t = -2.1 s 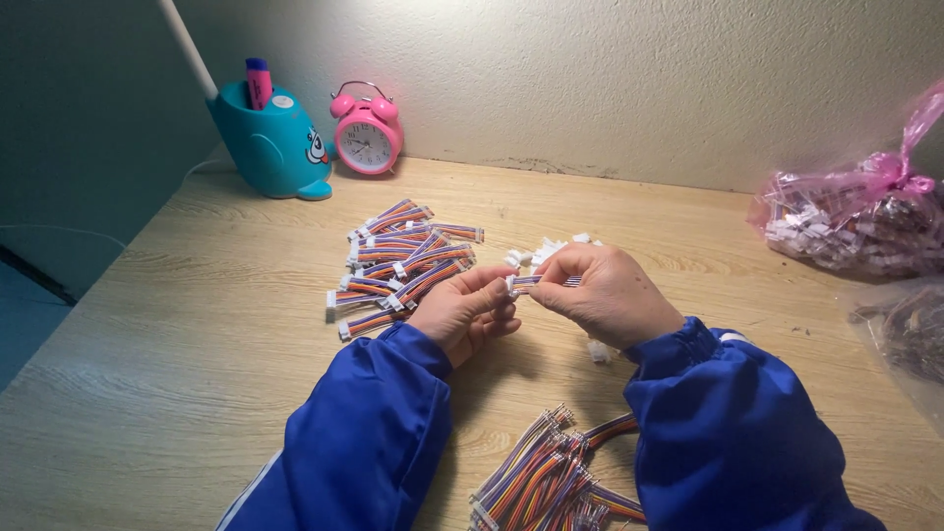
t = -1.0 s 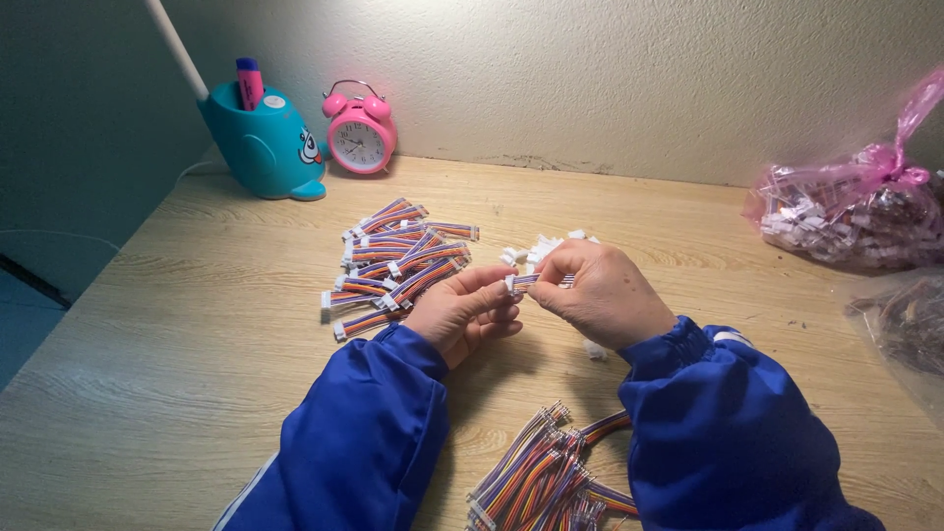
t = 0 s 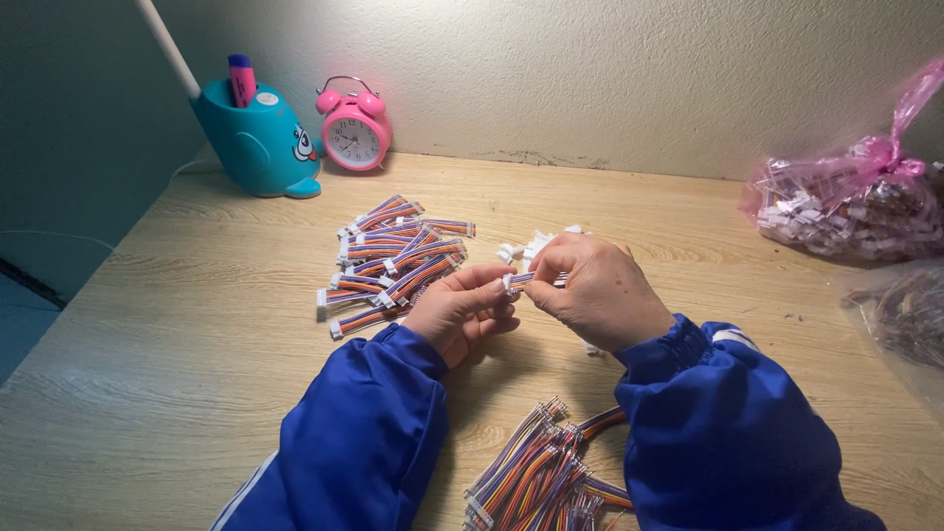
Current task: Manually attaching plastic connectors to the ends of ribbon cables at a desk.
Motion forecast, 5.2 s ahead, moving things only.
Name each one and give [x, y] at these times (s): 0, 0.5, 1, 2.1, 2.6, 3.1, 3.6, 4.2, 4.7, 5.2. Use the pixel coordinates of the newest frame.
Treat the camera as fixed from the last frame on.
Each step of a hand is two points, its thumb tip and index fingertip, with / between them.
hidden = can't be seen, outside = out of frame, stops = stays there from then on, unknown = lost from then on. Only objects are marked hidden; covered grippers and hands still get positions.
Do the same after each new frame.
right hand: [525, 288]/[543, 300] [530, 288]/[543, 299] [524, 287]/[543, 300] [525, 287]/[531, 296] stops

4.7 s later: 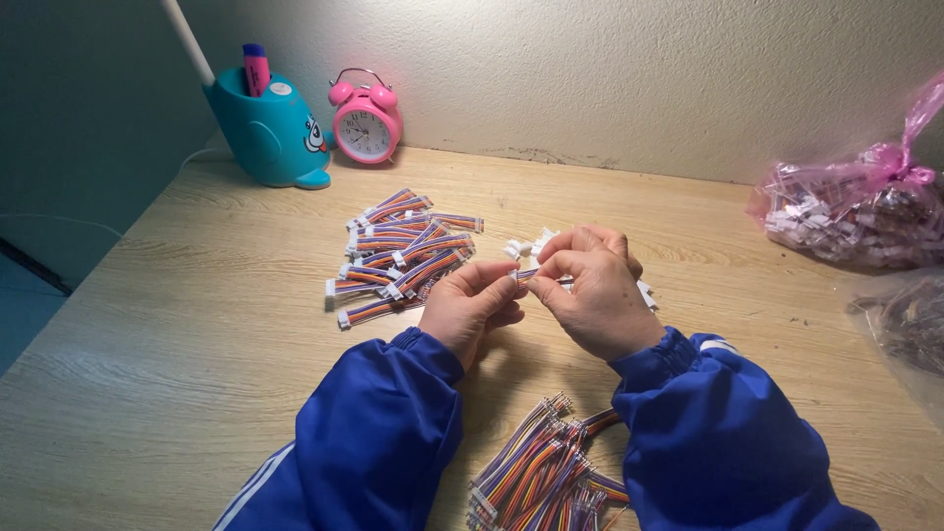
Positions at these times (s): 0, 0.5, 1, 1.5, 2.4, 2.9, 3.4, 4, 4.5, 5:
ribbon cable with white connector: [534, 273] [533, 274] [534, 273] [535, 275] [531, 273] [536, 288] [538, 290] stops
right hand: [533, 282]/[542, 290] [533, 285]/[538, 291] [530, 282]/[538, 288] [536, 283]/[540, 288] [530, 282]/[533, 283] [533, 291]/[538, 283] [534, 308]/[541, 315] [527, 304]/[539, 311] [530, 298]/[536, 308] [536, 300]/[544, 311]

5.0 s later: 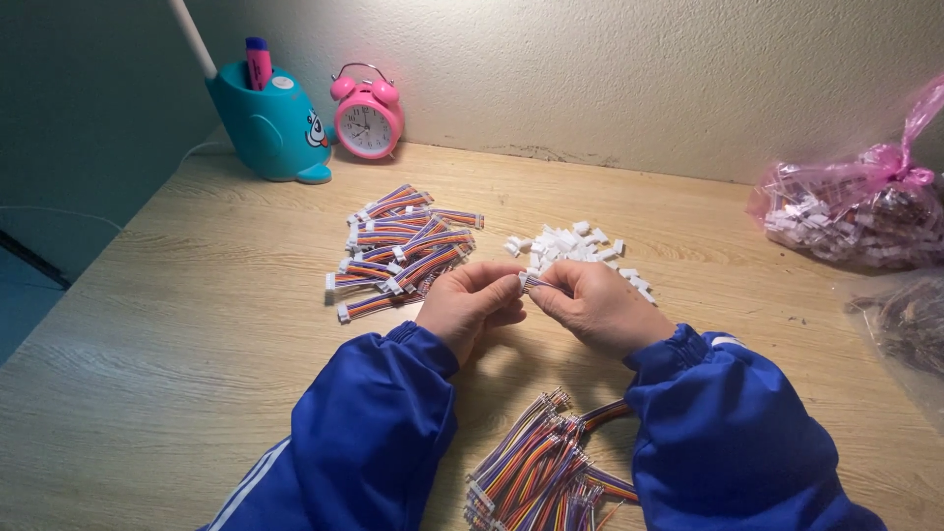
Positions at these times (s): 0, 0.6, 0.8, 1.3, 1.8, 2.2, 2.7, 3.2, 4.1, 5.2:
ribbon cable with white connector: [543, 283] [545, 282] [545, 284] [543, 284] [536, 279] [533, 261] [532, 273] [489, 240] hidden hidden
multicolored ribbon cable: [606, 413] [606, 413] [606, 413] [606, 413] [606, 413] [606, 413] [606, 413] [606, 413] [606, 413] [645, 402]
left hand: [520, 279]/[521, 269] [519, 280]/[520, 270] [520, 280]/[519, 271] [518, 277]/[518, 268] [519, 269]/[523, 262] [493, 251]/[497, 253] [507, 263]/[503, 267] [462, 231]/[458, 233] [538, 389]/[538, 368] [592, 494]/[568, 373]
right hand: [534, 293]/[542, 305] [530, 295]/[537, 302] [530, 295]/[535, 301] [525, 293]/[533, 301] [524, 291]/[528, 297] [551, 261]/[552, 277] [558, 257]/[573, 292] [559, 264]/[563, 261] [642, 474]/[647, 449] [662, 355]/[650, 353]

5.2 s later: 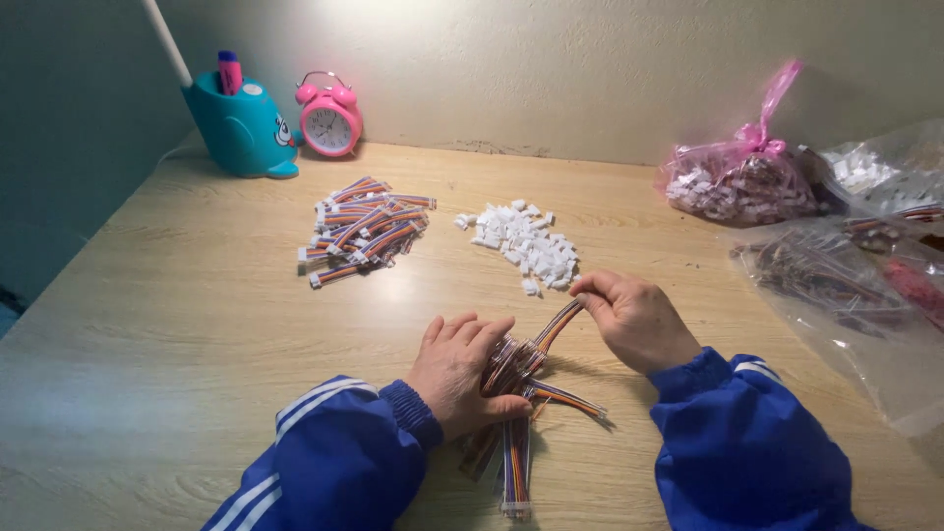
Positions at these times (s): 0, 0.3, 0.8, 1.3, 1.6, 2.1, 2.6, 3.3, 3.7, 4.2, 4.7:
multicolored ribbon cable: [561, 322] [553, 289] [541, 283] [531, 276] [502, 251] [465, 249] [475, 259] [473, 256] [471, 257] [467, 259] [468, 268]
left hand: [531, 412]/[508, 320] [518, 405]/[509, 327] [530, 417]/[526, 368] [512, 302]/[492, 266] [514, 285]/[510, 283] [490, 255]/[490, 266] [471, 252]/[473, 263] [483, 263]/[483, 268] [482, 258]/[480, 264] [475, 257]/[475, 266] [493, 263]/[489, 273]
right hand: [578, 293]/[570, 293] [570, 260]/[552, 257] [552, 273]/[533, 269] [555, 252]/[554, 225] [543, 229]/[544, 204] [496, 279]/[501, 290] [505, 274]/[509, 290] [504, 274]/[508, 290] [503, 278]/[508, 292] [498, 281]/[506, 290] [497, 281]/[503, 298]

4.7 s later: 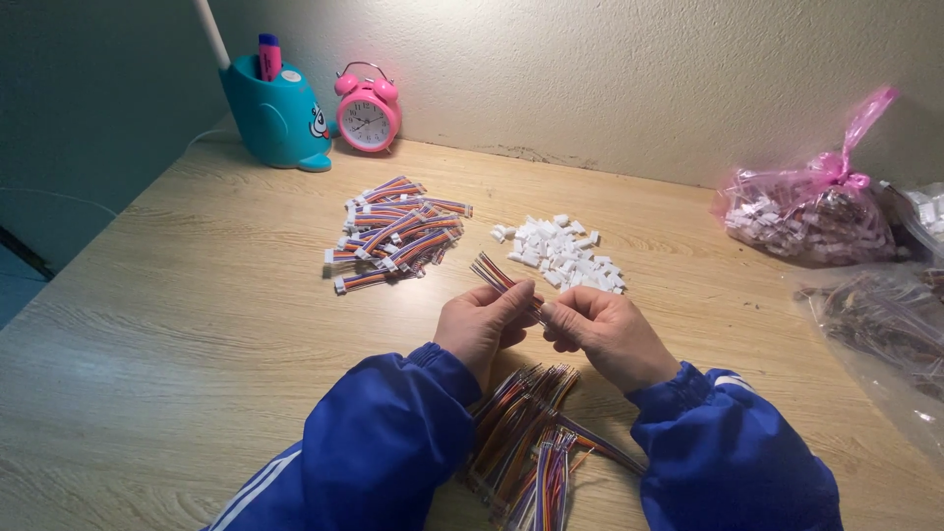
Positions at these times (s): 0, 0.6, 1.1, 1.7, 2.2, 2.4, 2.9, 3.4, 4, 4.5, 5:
multicolored ribbon cable: [512, 289] [516, 287] [513, 289] [552, 257] [537, 273] [524, 298] [542, 307] [545, 299] [543, 302] [541, 309] [548, 308]
left hand: [536, 284]/[529, 293] [501, 255]/[501, 264] [495, 256]/[498, 267] [494, 263]/[513, 258] [478, 250]/[465, 232] [511, 263]/[510, 252] [526, 309]/[526, 310] stops
right hand: [539, 304]/[543, 322] [539, 293]/[543, 316] [518, 335]/[543, 271] [569, 270]/[561, 299] [560, 283]/[551, 309] [549, 302]/[551, 334] [556, 309]/[555, 326] [557, 301]/[559, 317] [560, 301]/[564, 315] [562, 302]/[559, 298] [570, 297]/[571, 311]

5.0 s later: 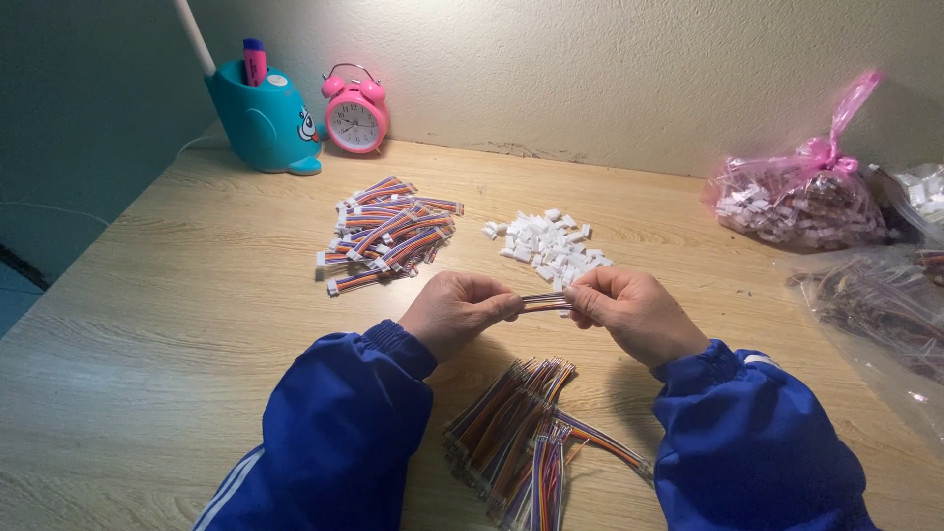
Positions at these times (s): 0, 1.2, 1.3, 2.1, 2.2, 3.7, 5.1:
multicolored ribbon cable: [541, 302] [543, 311] [544, 314] [537, 335] [539, 332] [545, 334] [596, 307]
left hand: [519, 299]/[521, 302] [520, 308]/[516, 308] [521, 308]/[519, 307] [535, 326]/[530, 326] [536, 320]/[532, 322] [533, 320]/[529, 318] [531, 272]/[537, 267]
right hand: [563, 291]/[565, 305] [565, 297]/[570, 312] [567, 299]/[572, 314] [538, 327]/[537, 330] [542, 325]/[539, 329] [543, 324]/[545, 331] [588, 291]/[592, 299]

